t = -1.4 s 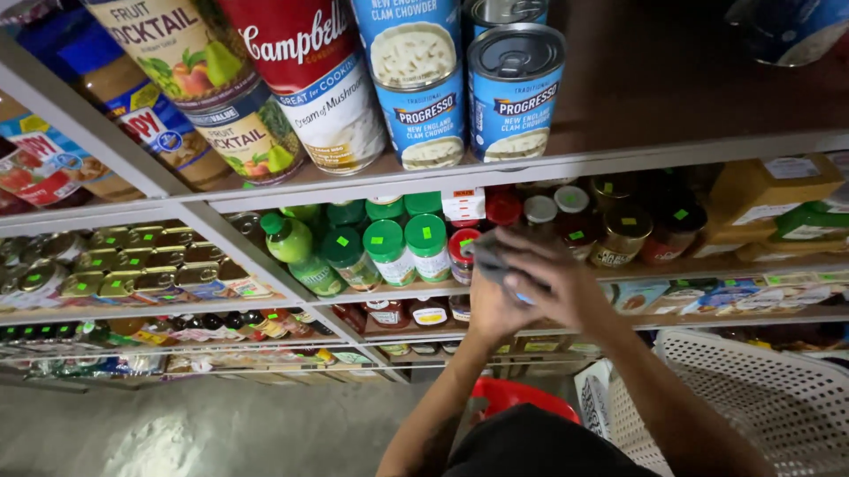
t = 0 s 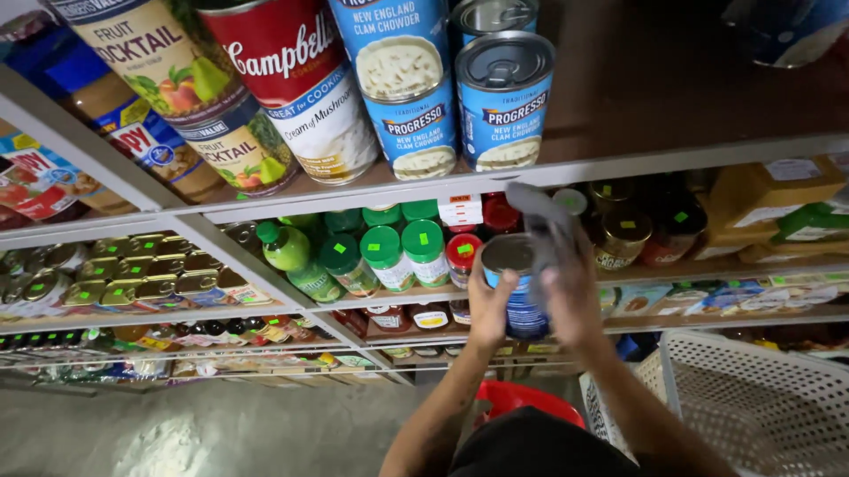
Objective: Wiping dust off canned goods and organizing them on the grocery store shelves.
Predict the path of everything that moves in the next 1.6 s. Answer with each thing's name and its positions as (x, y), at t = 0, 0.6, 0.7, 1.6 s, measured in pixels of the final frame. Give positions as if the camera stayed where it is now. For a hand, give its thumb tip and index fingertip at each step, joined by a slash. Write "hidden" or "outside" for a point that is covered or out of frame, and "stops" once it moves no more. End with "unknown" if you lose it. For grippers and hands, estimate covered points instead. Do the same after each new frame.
blue Progresso soup can: (515, 284) (513, 266) (512, 275) (523, 271)
gray cleaning cloth: (544, 232) (553, 243) (559, 230) (565, 280)
left hand: (519, 273)/(497, 241) (541, 273)/(488, 231) (530, 270)/(489, 234) (521, 286)/(492, 227)
right hand: (549, 270)/(552, 241) (535, 283)/(545, 246) (539, 270)/(554, 222) (555, 254)/(537, 233)

